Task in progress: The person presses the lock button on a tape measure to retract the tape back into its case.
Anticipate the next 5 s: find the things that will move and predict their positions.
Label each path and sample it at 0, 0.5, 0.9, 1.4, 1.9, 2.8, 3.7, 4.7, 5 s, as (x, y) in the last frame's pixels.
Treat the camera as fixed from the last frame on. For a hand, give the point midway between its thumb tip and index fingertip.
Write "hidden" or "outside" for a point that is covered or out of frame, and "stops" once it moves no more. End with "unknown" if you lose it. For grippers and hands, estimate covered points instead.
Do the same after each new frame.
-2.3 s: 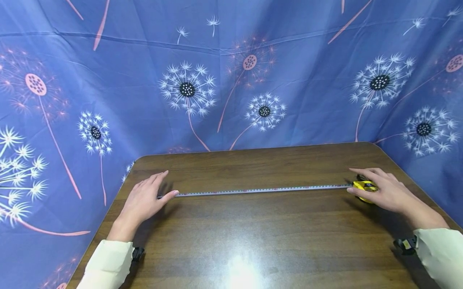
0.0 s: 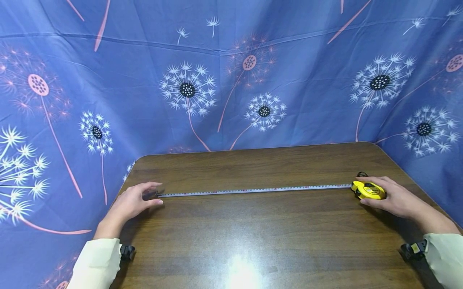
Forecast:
yellow tape measure: (368, 191) (368, 191) (368, 190) (368, 190) (370, 189) (379, 180) (383, 173) stops
left hand: (163, 194) (161, 195) (162, 196) (162, 197) (161, 194) (160, 184) (157, 175) stops
right hand: (366, 191) (368, 192) (368, 192) (369, 192) (371, 191) (379, 180) (382, 173) stops

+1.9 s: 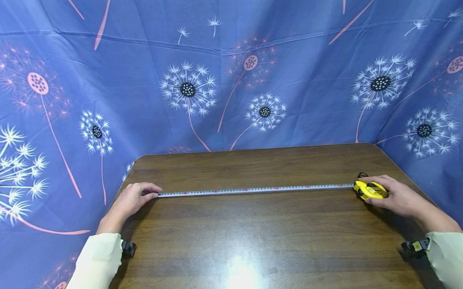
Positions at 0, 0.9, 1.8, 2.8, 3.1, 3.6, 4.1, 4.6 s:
yellow tape measure: (370, 190) (380, 181) (384, 175) (385, 172) (384, 172) (385, 171) (383, 171) (380, 171)
left hand: (161, 194) (160, 184) (157, 175) (153, 174) stops
right hand: (371, 192) (380, 182) (382, 174) (383, 172) (384, 172) (385, 174) (382, 176) (379, 176)

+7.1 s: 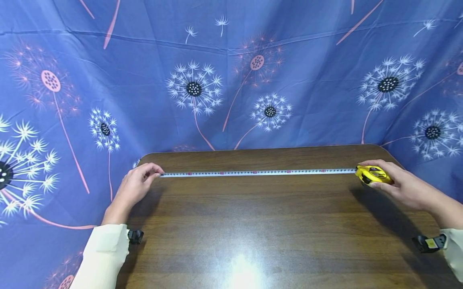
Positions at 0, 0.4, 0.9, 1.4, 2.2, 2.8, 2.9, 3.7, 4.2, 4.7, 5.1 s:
yellow tape measure: (373, 175) (371, 176) (368, 177) (364, 176) (357, 175) (352, 176) (352, 176) (347, 176) (344, 176) (342, 176) (339, 177)
left hand: (163, 174) (163, 174) (164, 175) (165, 175) (168, 175) (170, 175) (171, 176) (174, 176) (177, 177) stops
right hand: (373, 175) (373, 175) (369, 177) (366, 176) (358, 176) (354, 176) (353, 177) (348, 176) (345, 177) (342, 176) (340, 178)

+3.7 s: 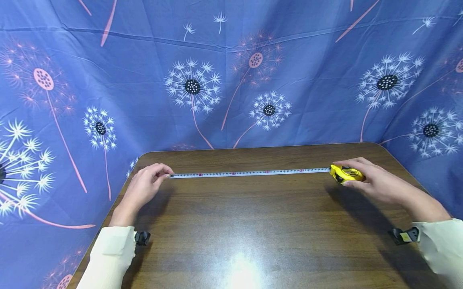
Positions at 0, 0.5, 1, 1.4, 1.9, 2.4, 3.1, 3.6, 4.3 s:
yellow tape measure: (347, 174) (344, 174) (341, 174) (339, 175) (336, 176) (331, 177) (327, 177) (323, 176) (319, 175)
left hand: (173, 175) (175, 176) (177, 176) (178, 176) (181, 176) (186, 176) (189, 176) (191, 176) (193, 176)
right hand: (347, 175) (345, 175) (341, 175) (339, 176) (336, 176) (331, 177) (326, 177) (322, 176) (319, 176)

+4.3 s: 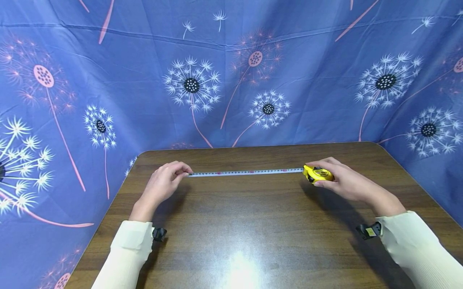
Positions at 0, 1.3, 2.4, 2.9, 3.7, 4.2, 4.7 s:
yellow tape measure: (318, 174) (309, 175) (302, 177) (300, 178) (299, 178) (297, 177) (294, 177)
left hand: (192, 174) (196, 175) (202, 176) (203, 176) (207, 175) (209, 176) (211, 176)
right hand: (317, 175) (309, 175) (302, 177) (300, 178) (299, 178) (297, 178) (294, 178)

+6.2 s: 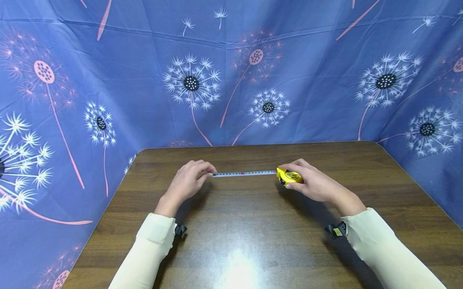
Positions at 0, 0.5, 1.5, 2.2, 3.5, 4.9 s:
yellow tape measure: (289, 177) (286, 178) (280, 178) (274, 178) (267, 180) (261, 180)
left hand: (217, 175) (220, 176) (222, 175) (226, 176) (230, 176) (235, 175)
right hand: (289, 178) (286, 178) (279, 178) (273, 179) (265, 181) (259, 180)

